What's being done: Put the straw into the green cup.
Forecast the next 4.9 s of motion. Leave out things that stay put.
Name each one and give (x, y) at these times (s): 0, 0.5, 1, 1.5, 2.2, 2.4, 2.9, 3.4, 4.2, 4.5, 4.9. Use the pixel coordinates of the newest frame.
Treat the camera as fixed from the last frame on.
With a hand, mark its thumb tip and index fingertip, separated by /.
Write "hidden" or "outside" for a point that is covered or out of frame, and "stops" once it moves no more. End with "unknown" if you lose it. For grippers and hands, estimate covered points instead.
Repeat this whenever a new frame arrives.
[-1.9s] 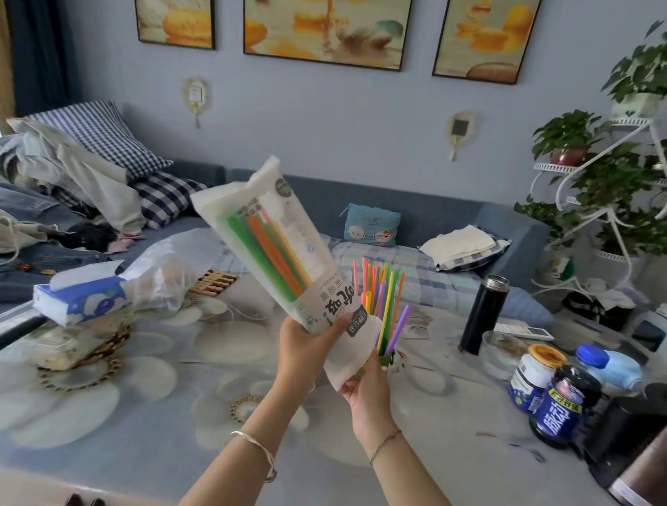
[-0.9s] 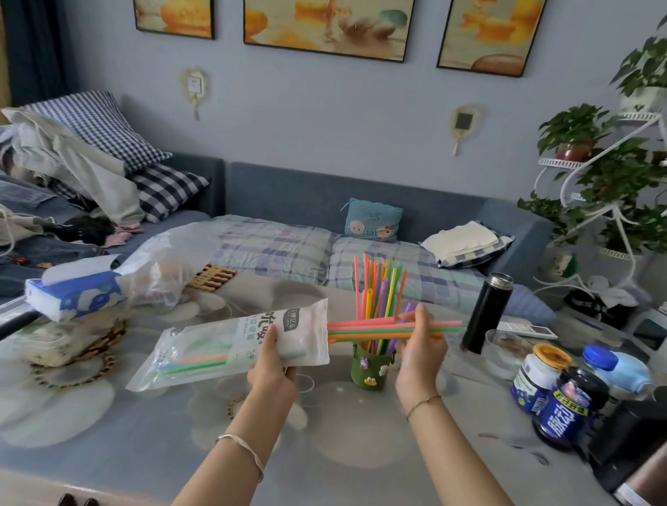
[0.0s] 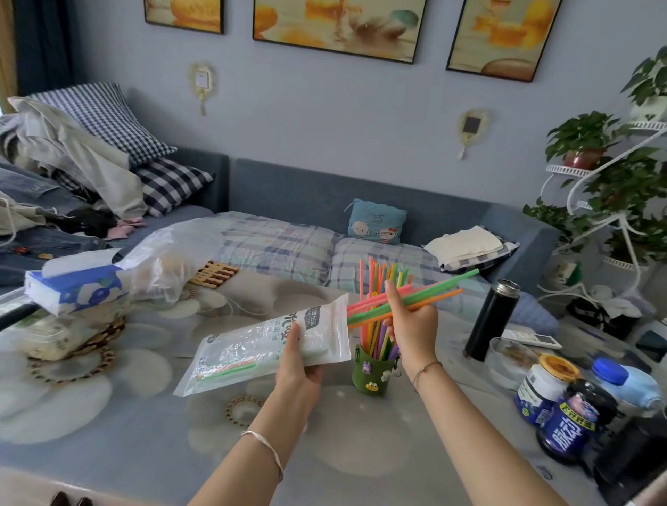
white plastic straw wrapper: (267, 346) (259, 351) (233, 364) (218, 356) (227, 356) (229, 357) (235, 353) (239, 351) (236, 350) (219, 349) (229, 325)
bunch of green, orange and pink straws: (377, 308) (409, 302) (443, 301) (435, 293) (438, 283) (422, 286) (400, 299) (392, 302) hidden hidden hidden
left hand: (304, 318)/(307, 331) (299, 324)/(299, 333) (281, 341)/(278, 351) (271, 333)/(260, 353) (283, 342)/(271, 359) (285, 343)/(272, 360) (287, 342)/(276, 352) (290, 340)/(283, 347) (285, 339)/(279, 347) (272, 331)/(261, 341) (289, 329)/(275, 331)
right hand: (389, 282)/(385, 308) (409, 275)/(404, 295) (457, 269)/(445, 294) (436, 265)/(434, 298) (442, 248)/(441, 279) (421, 260)/(426, 289) (386, 286)/(402, 302) (377, 291)/(395, 303) (401, 272)/(408, 249) (427, 338)/(423, 338) (372, 341)/(361, 334)

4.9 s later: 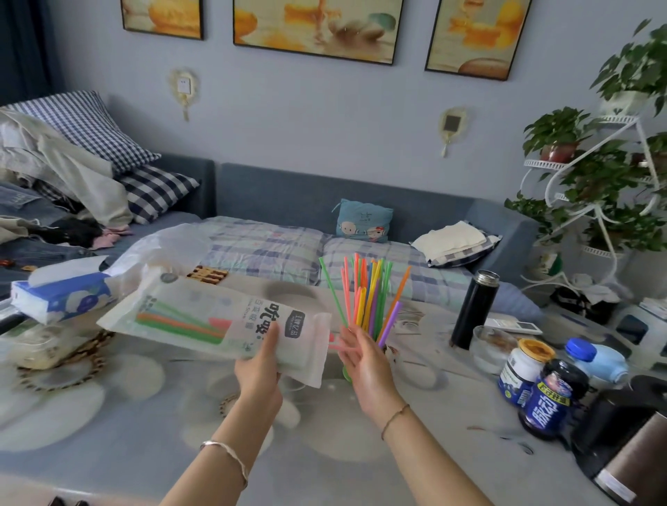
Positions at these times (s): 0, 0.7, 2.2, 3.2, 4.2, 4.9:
white plastic straw wrapper: (219, 323) (296, 257) (221, 321) (213, 321) (258, 342) (240, 360)
bunch of mostly pink straws with orange and green: (221, 332) (311, 311) (274, 327) (321, 337) (350, 329) (411, 303)
bunch of mostly green and blue straws: hidden hidden hidden hidden (312, 357) (287, 367)
left hand: (277, 324)/(264, 328) (327, 296)/(315, 290) (276, 322)/(265, 329) (268, 311)/(259, 322) (296, 331)/(297, 339) (282, 344)/(278, 353)
right hand: (358, 332)/(348, 327) (333, 354)/(318, 347) (371, 355)/(357, 354) (369, 325)/(373, 333) (364, 310)/(356, 320) (402, 287)/(389, 302)

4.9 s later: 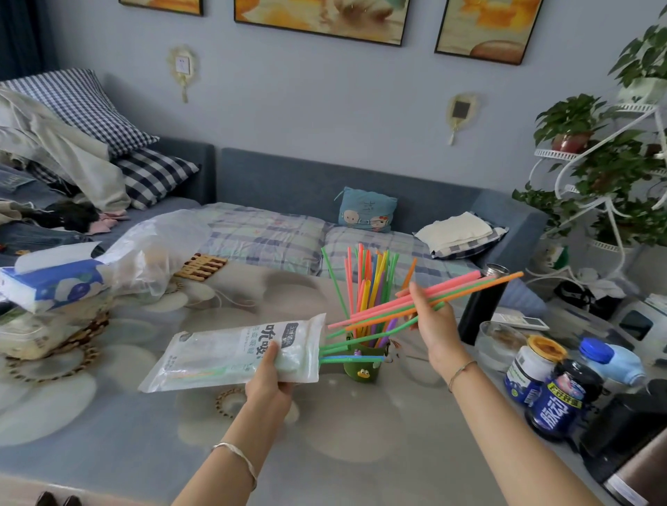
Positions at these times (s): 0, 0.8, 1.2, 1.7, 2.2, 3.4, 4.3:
white plastic straw wrapper: (238, 355) (254, 353) (223, 356) (227, 354) (225, 355) (287, 244) (250, 269)
bunch of mostly pink straws with orange and green: (419, 299) (408, 304) (434, 279) (387, 298) (385, 305) hidden hidden
bunch of mostly green and blue straws: (287, 362) (273, 361) (251, 366) (254, 365) (252, 365) (313, 315) (281, 326)
left hand: (282, 339)/(277, 347) (311, 341)/(307, 339) (296, 353)/(284, 356) (299, 351)/(286, 351) (297, 351)/(286, 348) (335, 318)/(312, 302) (299, 319)/(291, 317)
right hand: (410, 282)/(395, 298) (402, 285)/(385, 299) (424, 263)/(408, 282) (372, 290)/(385, 301) (379, 294)/(392, 299) (337, 366)/(323, 372) (332, 363)/(319, 373)

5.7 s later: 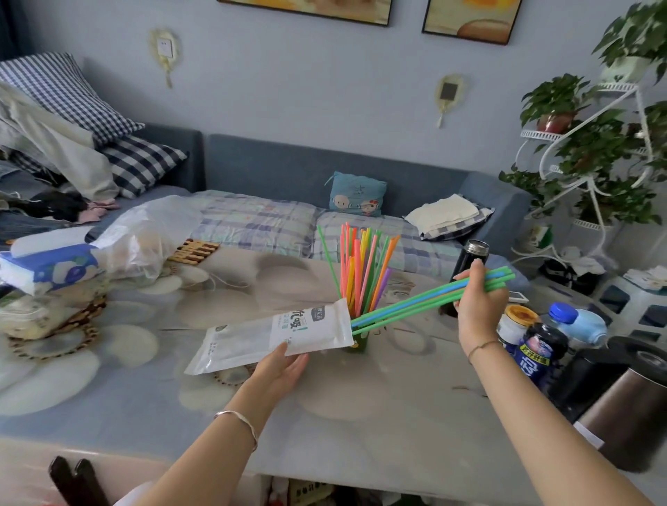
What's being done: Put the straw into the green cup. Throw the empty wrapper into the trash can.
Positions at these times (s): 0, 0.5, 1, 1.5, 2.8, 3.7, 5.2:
white plastic straw wrapper: (274, 337) (268, 336) (262, 357) (262, 357) (262, 357) (262, 357) (290, 364)
bunch of mostly green and blue straws: (430, 299) (426, 278) (389, 298) (408, 257) (368, 259) (359, 278) hidden
left hand: (293, 344)/(297, 342) (328, 329)/(354, 361) (325, 339)/(346, 338) (332, 285)/(323, 293) (376, 296)/(370, 273) (367, 307)/(347, 279) (325, 337)/(312, 335)
right hand: (479, 260)/(457, 278) (482, 232)/(461, 254) (417, 240)/(409, 268) (394, 241)/(391, 258) (348, 268)/(359, 250) (379, 245)/(385, 225) (358, 310)/(356, 313)

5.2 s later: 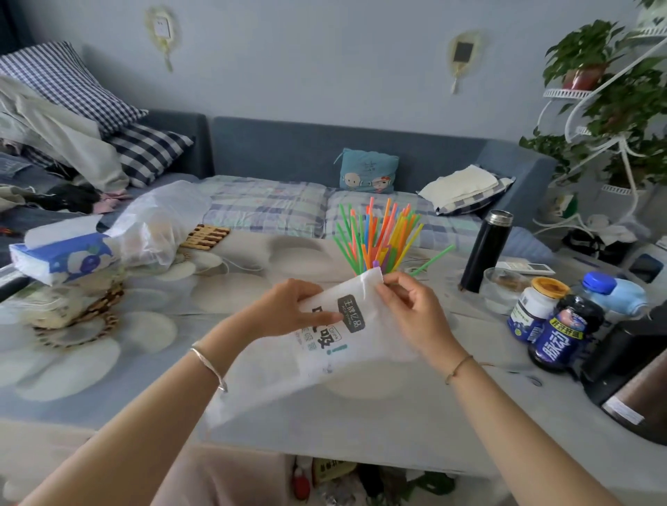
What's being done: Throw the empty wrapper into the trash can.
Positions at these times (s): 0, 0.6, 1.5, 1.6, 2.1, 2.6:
white plastic straw wrapper: (307, 345) (259, 335) (145, 349) (90, 376) outside outside
left hand: (342, 316)/(328, 316) (245, 264)/(242, 292) (116, 361)/(124, 351) (60, 393)/(61, 384) outside outside
right hand: (376, 288)/(374, 291) (279, 324)/(279, 332) (189, 354)/(207, 332) (173, 374)/(183, 354) (104, 426)/(97, 424) (108, 429)/(102, 425)

